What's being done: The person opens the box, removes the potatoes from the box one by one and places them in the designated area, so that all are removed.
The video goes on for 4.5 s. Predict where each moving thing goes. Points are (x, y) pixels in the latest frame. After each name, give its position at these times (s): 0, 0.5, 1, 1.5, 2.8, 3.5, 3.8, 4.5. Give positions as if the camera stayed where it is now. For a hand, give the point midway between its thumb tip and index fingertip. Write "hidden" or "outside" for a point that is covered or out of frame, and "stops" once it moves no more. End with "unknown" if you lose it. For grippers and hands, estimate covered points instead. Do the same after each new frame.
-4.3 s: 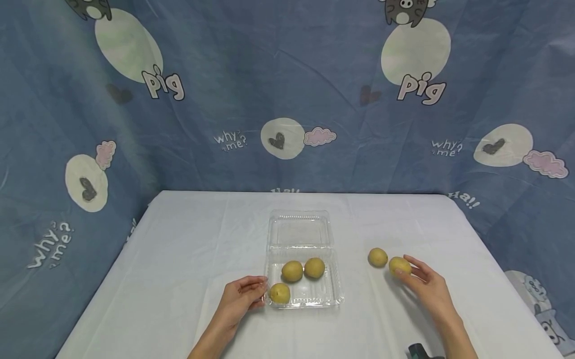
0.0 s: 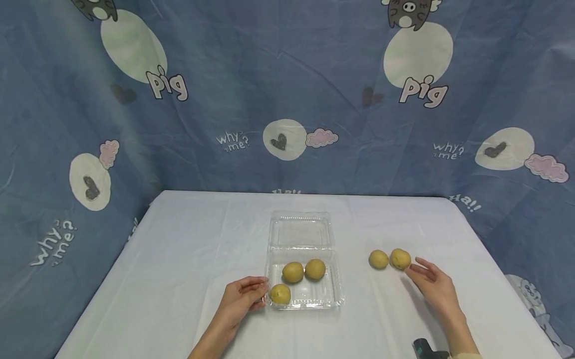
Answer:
right hand: (402, 262) (400, 270) (392, 272) (386, 269) (362, 270) (348, 269) (344, 269) (326, 271)

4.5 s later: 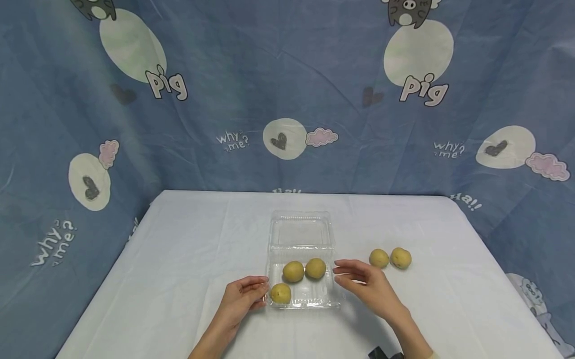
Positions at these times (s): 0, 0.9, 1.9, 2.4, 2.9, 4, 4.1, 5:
right hand: (326, 270) (315, 272) (311, 269) (308, 267) (306, 266) (305, 268) (304, 268) (297, 272)

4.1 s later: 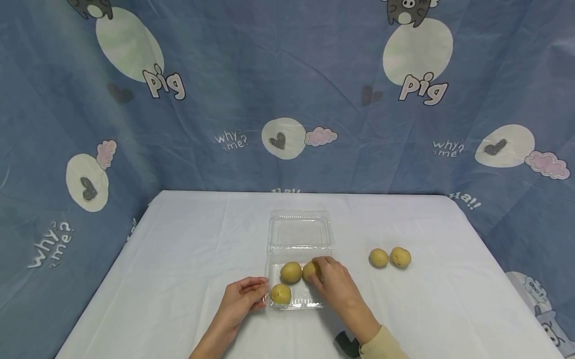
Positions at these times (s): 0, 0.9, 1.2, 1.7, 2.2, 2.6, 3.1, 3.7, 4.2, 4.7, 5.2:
small yellow potato: (313, 271) (309, 275) (310, 274) (310, 275) (310, 276) (310, 275) (311, 273) (313, 274) (316, 275) (319, 274) (325, 275)

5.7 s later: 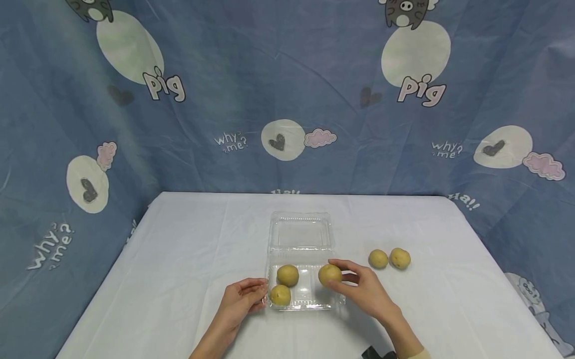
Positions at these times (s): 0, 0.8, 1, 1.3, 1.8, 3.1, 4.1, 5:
small yellow potato: (330, 276) (339, 277) (341, 278) (344, 278) (348, 280) (361, 282) (368, 282) (374, 284)
right hand: (319, 272) (329, 272) (331, 273) (333, 273) (338, 275) (350, 277) (359, 276) (364, 276)

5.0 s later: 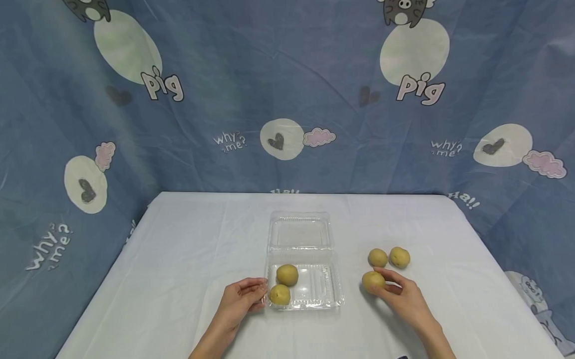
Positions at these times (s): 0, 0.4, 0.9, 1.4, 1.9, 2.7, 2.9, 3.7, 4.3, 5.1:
small yellow potato: (373, 283) (375, 283) (377, 282) (381, 280) stops
right hand: (363, 275) (364, 275) (367, 275) (370, 274) (371, 273) (375, 272) (375, 272) (384, 277) (368, 293) (352, 292)

